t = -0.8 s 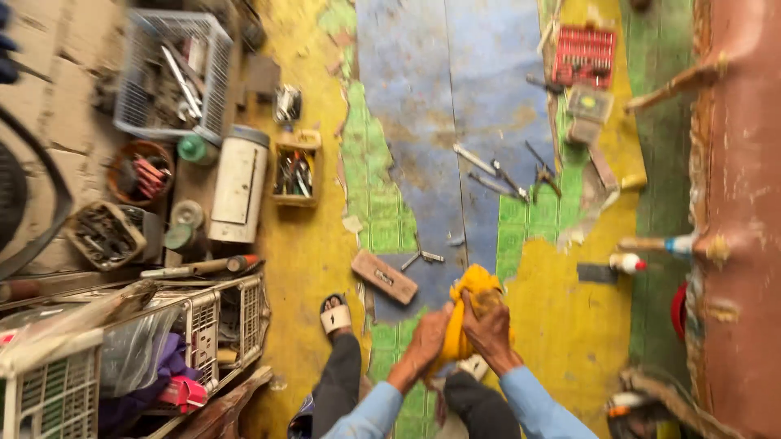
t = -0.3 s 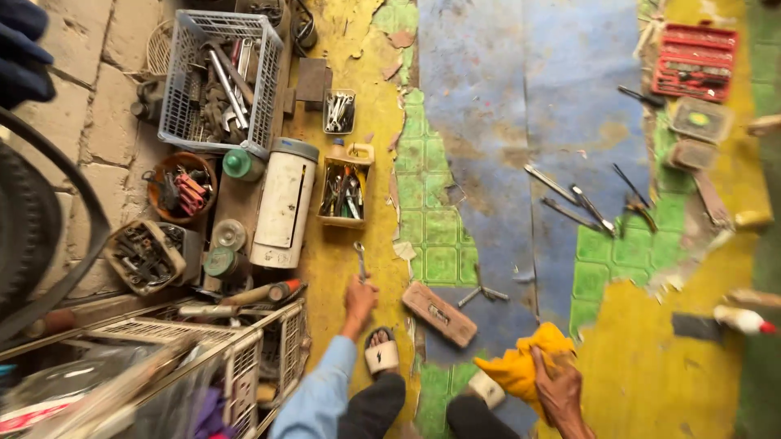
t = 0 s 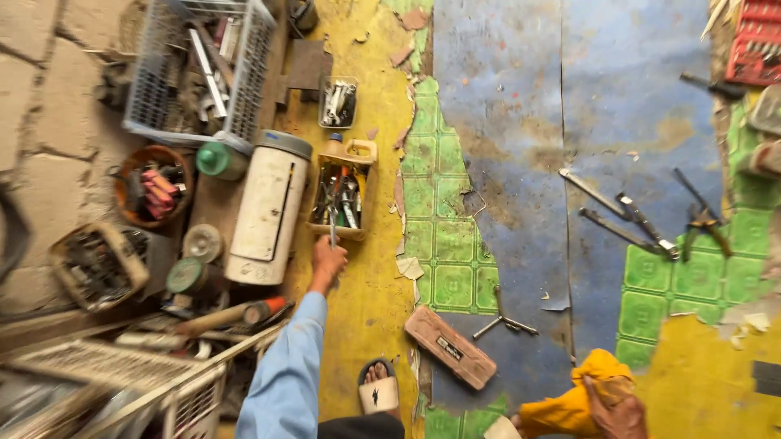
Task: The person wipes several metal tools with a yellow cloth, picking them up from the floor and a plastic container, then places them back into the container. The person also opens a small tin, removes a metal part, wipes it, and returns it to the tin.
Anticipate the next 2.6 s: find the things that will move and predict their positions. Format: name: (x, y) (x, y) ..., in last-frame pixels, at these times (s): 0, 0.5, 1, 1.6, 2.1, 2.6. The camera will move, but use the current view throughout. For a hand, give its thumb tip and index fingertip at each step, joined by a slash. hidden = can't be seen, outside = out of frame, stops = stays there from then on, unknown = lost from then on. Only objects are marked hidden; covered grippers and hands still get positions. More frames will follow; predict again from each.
yellow cloth: (580, 396) (588, 369) (547, 346) (543, 344) (542, 312) (554, 281)
silver combination wrench: (333, 227) (333, 176) (337, 190) stops
Y-shaped socket wrench: (500, 320) (500, 320) (500, 320) (490, 304) (516, 287) (546, 261)
left hand: (345, 243)/(342, 235) (336, 184)/(327, 168) (402, 201)/(404, 191) (478, 322)/(475, 299) (502, 292)/(510, 284) (539, 253)/(538, 262)
right hand: (582, 363)/(592, 365) (582, 360)/(587, 359) (534, 341)/(539, 327) (529, 328)/(538, 323) (529, 300)/(531, 289) (550, 276)/(556, 269)

